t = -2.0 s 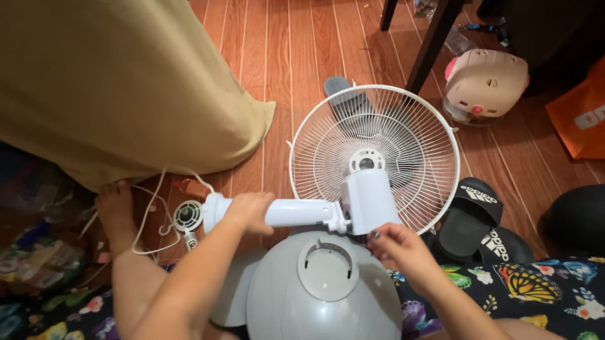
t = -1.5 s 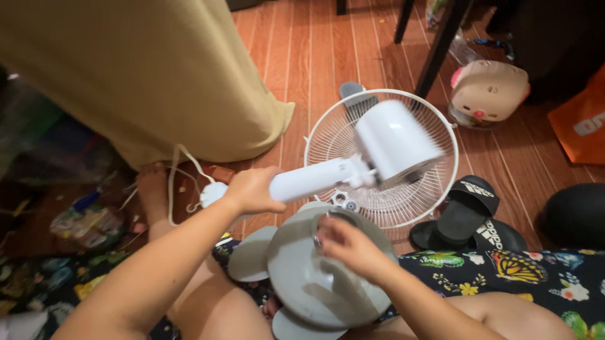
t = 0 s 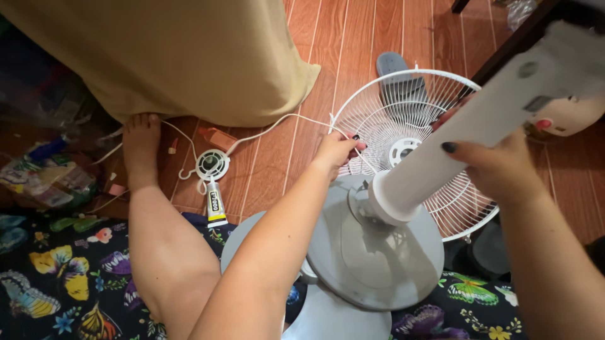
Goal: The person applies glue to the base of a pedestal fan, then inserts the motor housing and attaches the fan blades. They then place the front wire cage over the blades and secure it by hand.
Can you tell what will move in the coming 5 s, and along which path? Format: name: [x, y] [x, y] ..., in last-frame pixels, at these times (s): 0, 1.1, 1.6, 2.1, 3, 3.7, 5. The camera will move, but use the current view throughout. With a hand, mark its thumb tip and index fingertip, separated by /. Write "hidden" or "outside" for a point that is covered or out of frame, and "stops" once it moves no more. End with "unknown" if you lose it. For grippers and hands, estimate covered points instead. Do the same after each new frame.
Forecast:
white fan motor housing with column: [510, 99] outside hidden outside [475, 93] [454, 105] [458, 118]
white power cord: [293, 115] [251, 105] hidden hidden [276, 147] stops
left hand: [356, 142]/[356, 138] [284, 97]/[289, 103] [3, 131]/[25, 141] [47, 68]/[80, 77] [332, 153]/[334, 155] [333, 190]/[324, 186] [328, 184]/[320, 183]
right hand: [454, 150]/[462, 110] outside unknown

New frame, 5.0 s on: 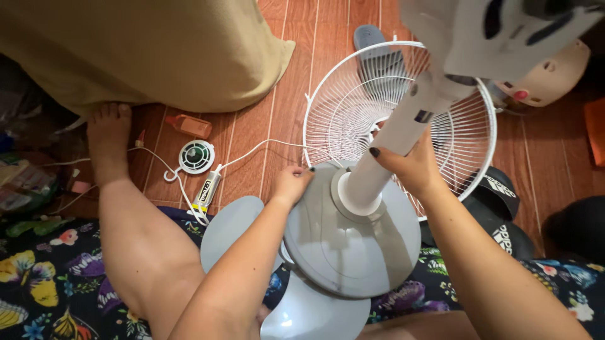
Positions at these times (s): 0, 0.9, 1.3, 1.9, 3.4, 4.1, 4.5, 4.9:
white fan motor housing with column: [430, 99] [337, 65] [315, 42] [344, 72] [329, 110] [321, 145] stops
round gray fan base: [352, 231] [266, 216] [218, 166] [282, 170] [319, 214] stops
gray three-blade fan propeller: [285, 257] [285, 257] [285, 257] [285, 257] [163, 259] [88, 298] outside outside
left hand: [311, 173]/[303, 172] [216, 166]/[216, 167] [187, 139]/[181, 141] [250, 149]/[241, 149] outside outside outside outside
right hand: [378, 153]/[394, 119] [300, 129]/[314, 76] [282, 104]/[289, 74] [320, 123]/[332, 98] [308, 170]/[314, 149] [328, 209]/[350, 166] [374, 282]/[373, 281] [421, 267]/[417, 252]

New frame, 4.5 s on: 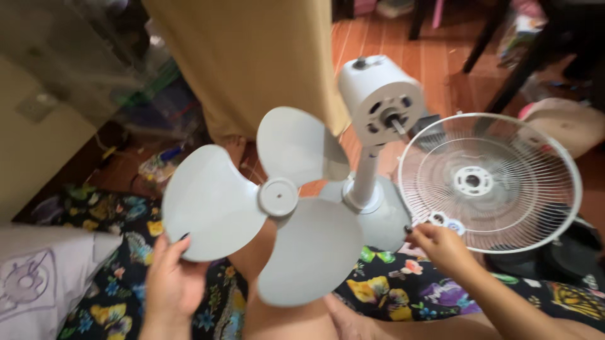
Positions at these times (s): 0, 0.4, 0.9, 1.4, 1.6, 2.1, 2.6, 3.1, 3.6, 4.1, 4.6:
gray three-blade fan propeller: [279, 196] [326, 233] [363, 251] [364, 237] stops
white rear wire grille: [474, 180] [474, 180] [474, 180] [474, 180] [474, 180] [474, 180] [474, 180] [474, 180] [474, 180] [476, 186] [520, 169]
white plastic lock nut: [438, 220] [438, 220] [438, 220] [438, 220] [438, 220] [444, 219] [446, 225] [423, 254] [430, 257] stops
left hand: [184, 239]/[182, 220] [232, 251]/[233, 240] [288, 247]/[293, 242] [301, 217]/[293, 206] [327, 219]/[324, 209] [345, 225]/[343, 217] [352, 242]/[351, 232] [384, 245]/[385, 238] [356, 257]/[357, 247] [354, 251]/[355, 243] [359, 233]/[361, 226]
right hand: [410, 234]/[409, 238] [450, 240]/[447, 232] [550, 241]/[567, 239] [498, 212]/[505, 199] [437, 210]/[442, 195] [448, 220]/[449, 203] [450, 227]/[449, 211] [437, 258]/[428, 245] [559, 205]/[578, 192] [590, 196]/[595, 195] outside

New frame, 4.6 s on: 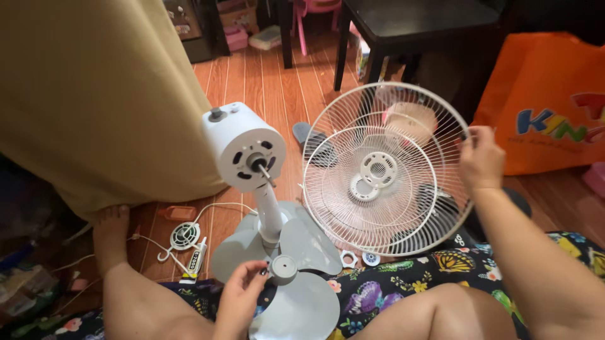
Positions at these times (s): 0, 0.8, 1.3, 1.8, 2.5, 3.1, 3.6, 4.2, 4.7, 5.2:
white rear wire grille: [379, 169] [342, 183] [305, 197] [256, 186] [250, 174] [248, 172] [251, 171] [245, 159] [242, 169] [239, 169]
white plastic lock nut: [348, 259] [348, 259] [348, 259] [348, 259] [348, 259] [348, 259] [348, 259] [348, 259] [347, 274] [329, 250]
left hand: [264, 274]/[266, 266] [230, 223]/[198, 175] [113, 170]/[140, 139] [72, 193]/[89, 164] [79, 182]/[90, 156] [81, 179]/[85, 151] [103, 183]/[94, 156] [82, 172]/[84, 148] [93, 183]/[102, 164] [77, 183]/[80, 160]

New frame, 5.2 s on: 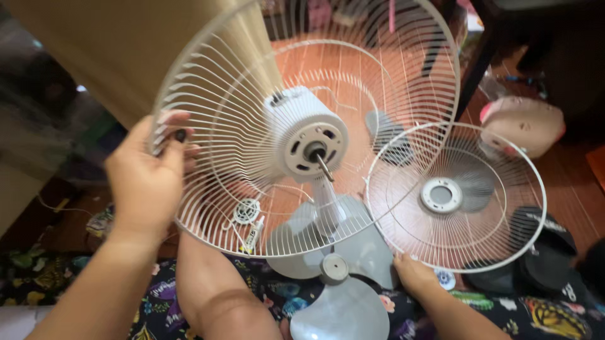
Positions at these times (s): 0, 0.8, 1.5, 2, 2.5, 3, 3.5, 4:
white plastic lock nut: [396, 261] [348, 178] [320, 157] [323, 156] [325, 153] [322, 156] stops
left hand: [180, 139]/[185, 118] [197, 123]/[201, 100] stops
right hand: [400, 269]/[399, 263] [351, 188]/[364, 153] [325, 167]/[339, 136] [322, 167]/[339, 136] [327, 177]/[346, 157] [321, 172]/[338, 138] [319, 162]/[342, 138] [317, 168]/[338, 136]

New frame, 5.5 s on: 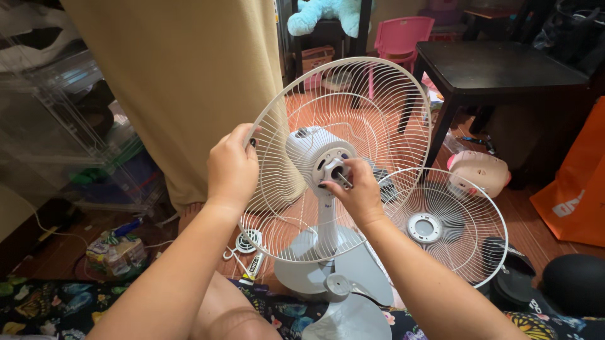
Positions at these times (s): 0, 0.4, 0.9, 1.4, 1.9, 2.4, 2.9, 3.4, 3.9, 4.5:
left hand: [250, 143]/[257, 128] [250, 143]/[257, 129] [250, 143]/[255, 129] [250, 143]/[255, 129] [250, 144]/[255, 130] [253, 146]/[255, 131] [259, 132]/[261, 128] [280, 137]/[291, 138] [302, 150]/[292, 138] [304, 149]/[286, 139]
right hand: [325, 185]/[346, 163] [334, 191]/[348, 176] [329, 183]/[337, 162] [323, 178]/[347, 164] [330, 163]/[337, 183] [325, 176]/[349, 161] [325, 179]/[349, 159] [328, 180]/[356, 159] [338, 184]/[355, 162] [335, 186]/[347, 162]

